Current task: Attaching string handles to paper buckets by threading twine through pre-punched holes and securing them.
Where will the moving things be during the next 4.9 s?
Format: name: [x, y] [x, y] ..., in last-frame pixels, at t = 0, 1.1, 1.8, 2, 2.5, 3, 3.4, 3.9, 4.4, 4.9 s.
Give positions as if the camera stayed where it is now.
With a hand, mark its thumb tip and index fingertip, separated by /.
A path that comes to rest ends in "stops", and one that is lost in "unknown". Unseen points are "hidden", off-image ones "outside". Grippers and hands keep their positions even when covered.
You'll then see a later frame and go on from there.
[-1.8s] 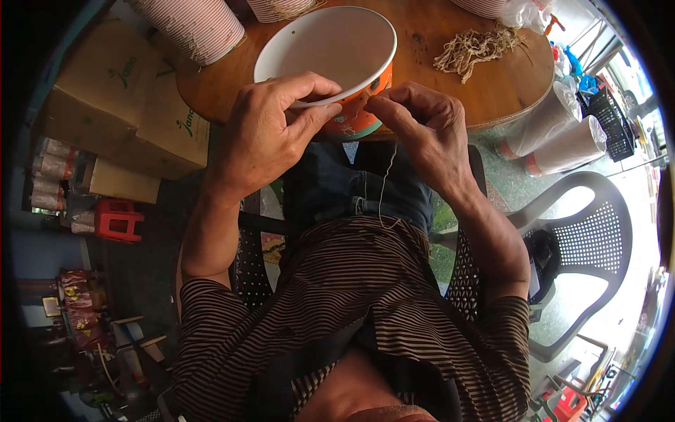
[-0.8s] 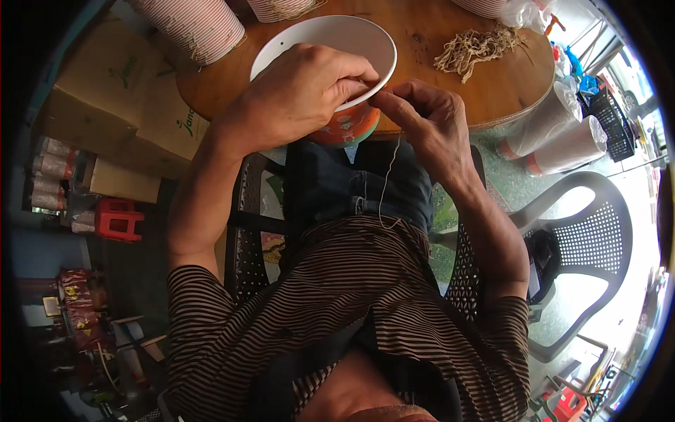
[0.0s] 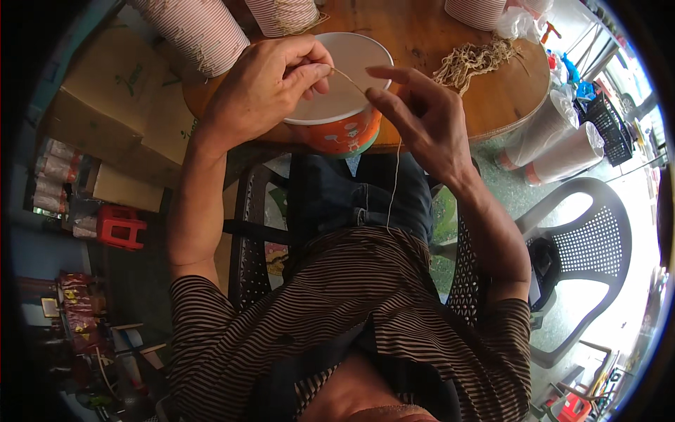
orange paper bucket: [337, 93] [320, 88] [298, 89] stops
piece of twine: [399, 148] [378, 138] [423, 93] [410, 101] [407, 92] [405, 95] [400, 93] [393, 110] [395, 117] [393, 120]
left hand: [325, 66]/[326, 70] [391, 67]/[393, 72] [396, 77]/[391, 78] [398, 69]/[392, 73] [398, 66]/[390, 71] [389, 75]/[393, 64] [382, 72]/[387, 60] [391, 91]/[399, 79] [389, 84]/[389, 83] [389, 81]/[386, 81]
right hand: [380, 95]/[379, 73] [382, 88]/[381, 70] [450, 78]/[425, 73] [412, 94]/[404, 85] [402, 99]/[408, 103] [403, 94]/[407, 100] [405, 95]/[406, 101] [406, 88]/[399, 102] [393, 92]/[387, 92] [388, 91]/[387, 95]

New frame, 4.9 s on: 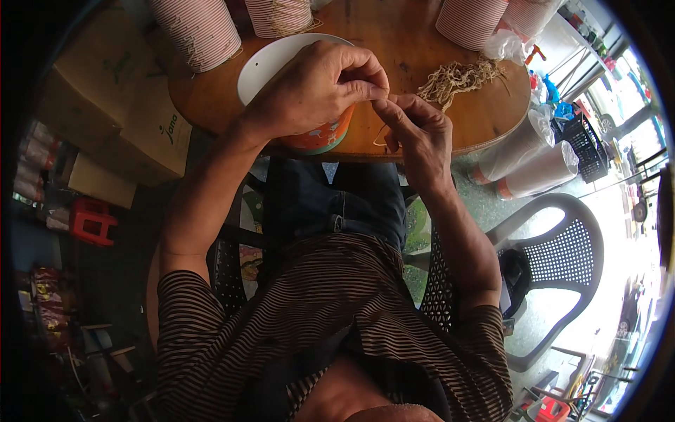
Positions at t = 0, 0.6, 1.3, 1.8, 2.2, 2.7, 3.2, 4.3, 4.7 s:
piece of twine: [382, 131] [387, 131] [388, 134] [390, 134] [386, 135] [389, 137] [390, 137] [388, 98] [388, 97]
left hand: [382, 93]/[379, 92] [383, 92]/[379, 87] [376, 87]/[370, 81] [379, 97]/[373, 94] [376, 93]/[368, 90] [376, 93]/[369, 90] [380, 99]/[370, 97] [385, 83]/[387, 81] [383, 99]/[389, 79]
right hand: [380, 102]/[377, 106] [388, 99]/[386, 103] [386, 105]/[387, 107] [389, 101]/[389, 100] [389, 111]/[382, 100] [385, 110]/[385, 93] [393, 105]/[392, 110] [402, 101]/[393, 100] [400, 98]/[390, 104]

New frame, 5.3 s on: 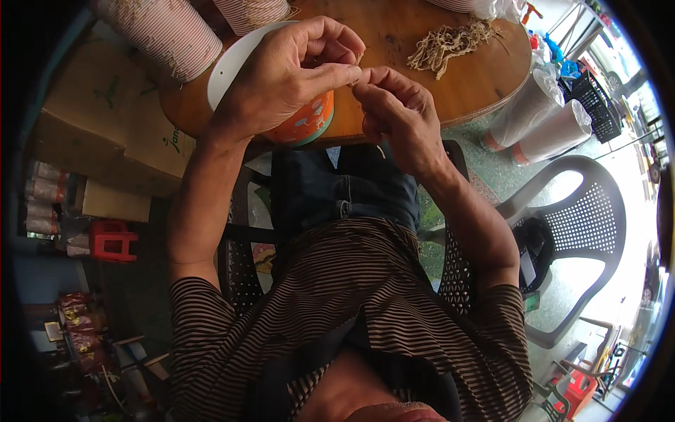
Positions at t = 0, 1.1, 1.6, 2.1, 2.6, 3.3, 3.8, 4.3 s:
piece of twine: [361, 72] [367, 116] [375, 111] [376, 115] [377, 126] [374, 117] [370, 118] [363, 98]
left hand: [353, 71]/[362, 52] [354, 66]/[361, 56] [364, 79]/[362, 62] [354, 68]/[355, 62] [358, 72]/[360, 65] [353, 63]/[352, 59] [358, 73]/[355, 70] [356, 74]/[354, 72]
right hand: [362, 85]/[350, 87] [378, 66]/[364, 71] [399, 62]/[383, 61] [364, 82]/[358, 83] [380, 75]/[371, 82] [364, 77]/[356, 77] [380, 80]/[370, 80] [371, 85]/[364, 93]

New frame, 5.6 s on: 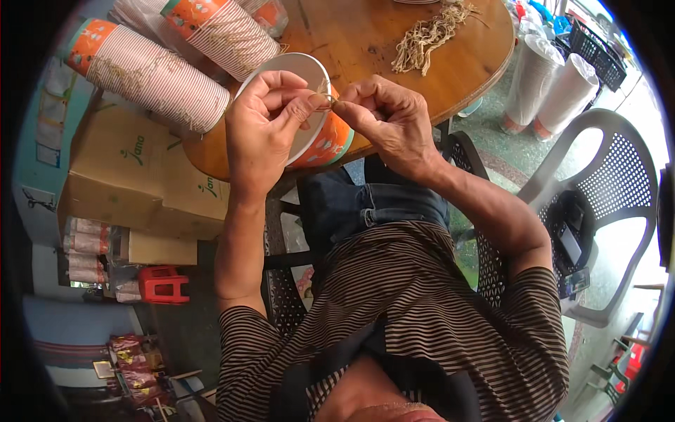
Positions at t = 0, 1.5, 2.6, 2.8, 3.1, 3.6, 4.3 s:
orange paper bucket: [301, 114] [304, 120] [304, 122] [305, 124] [299, 121] [296, 125] [330, 107]
piece of twine: [329, 98] [333, 116] [338, 111] [340, 111] [347, 104] [340, 102] [399, 82]
left hand: [314, 93]/[308, 89] [319, 101]/[326, 107] [313, 95]/[317, 84] [306, 102]/[312, 91] [304, 122]/[311, 112] [283, 104]/[293, 95] [372, 116]/[347, 64]
right hand: [342, 107]/[344, 109] [353, 113]/[348, 111] [356, 116]/[346, 124] [358, 109]/[349, 119] [367, 99]/[358, 106] [373, 90]/[370, 89] [394, 42]/[392, 47]

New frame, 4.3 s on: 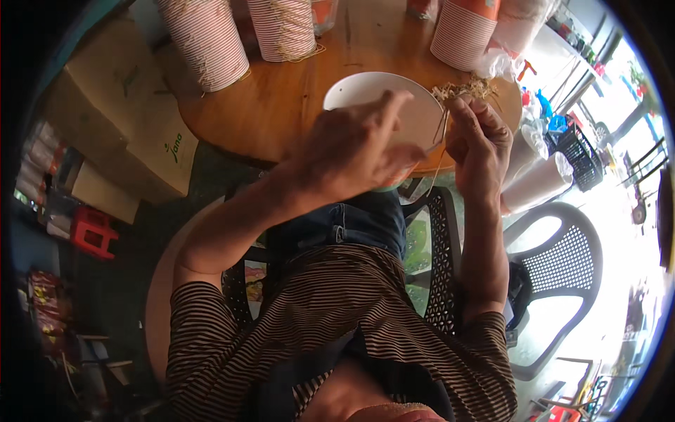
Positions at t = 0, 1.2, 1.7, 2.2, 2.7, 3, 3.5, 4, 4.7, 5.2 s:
orange paper bucket: [382, 124] [309, 101] [316, 101] [303, 98] [304, 97] [315, 98] [327, 93] [329, 90] [337, 93] [333, 83]
piece of twine: [444, 132] [358, 131] [382, 134] [352, 151] [363, 148] [388, 124] [392, 55] [388, 61] [367, 83] [376, 83]
left hand: [408, 147]/[413, 98] [321, 115]/[354, 94] [361, 131]/[365, 124] [321, 105]/[333, 89] [300, 104]/[300, 97] [281, 105]/[287, 100] [262, 72]/[293, 57] [359, 108]/[374, 83] [341, 98]/[343, 79] [387, 117]/[384, 115]
right hand: [458, 101]/[451, 103] [389, 152]/[386, 145] [400, 143]/[397, 139] [386, 187]/[374, 183] [420, 184]/[408, 177] [491, 157]/[485, 122] [455, 62]/[435, 52] [456, 71]/[433, 44] [406, 76]/[384, 63] [390, 81]/[373, 62]

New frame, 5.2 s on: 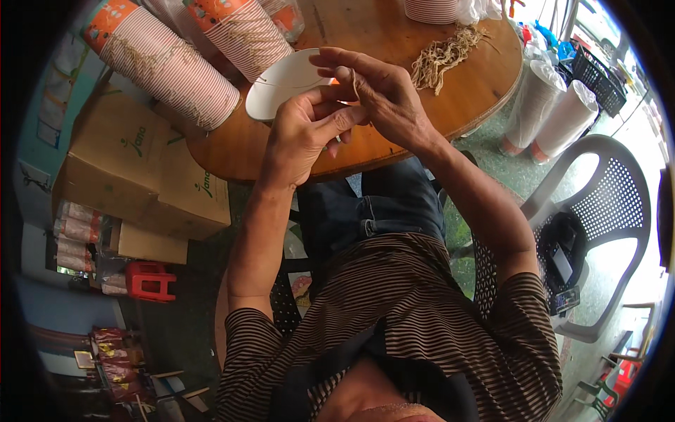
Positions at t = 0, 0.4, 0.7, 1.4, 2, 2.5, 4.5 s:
orange paper bucket: [295, 93] [294, 94] [298, 94] [297, 95] [308, 104] [308, 114] hidden
piece of twine: [335, 76] [324, 79] [334, 69] [333, 77] [343, 63] [346, 75] [343, 92]
left hand: [359, 106]/[360, 102] [359, 115]/[364, 124] [342, 118]/[346, 119] [330, 122]/[329, 118] [305, 119]/[307, 110] [328, 126]/[324, 111] unknown
right hand: [346, 69]/[325, 56] [337, 79]/[322, 53] [368, 80]/[344, 59] [341, 120]/[337, 124] [382, 48]/[379, 47] [362, 122]/[364, 119] [353, 134]/[356, 137]

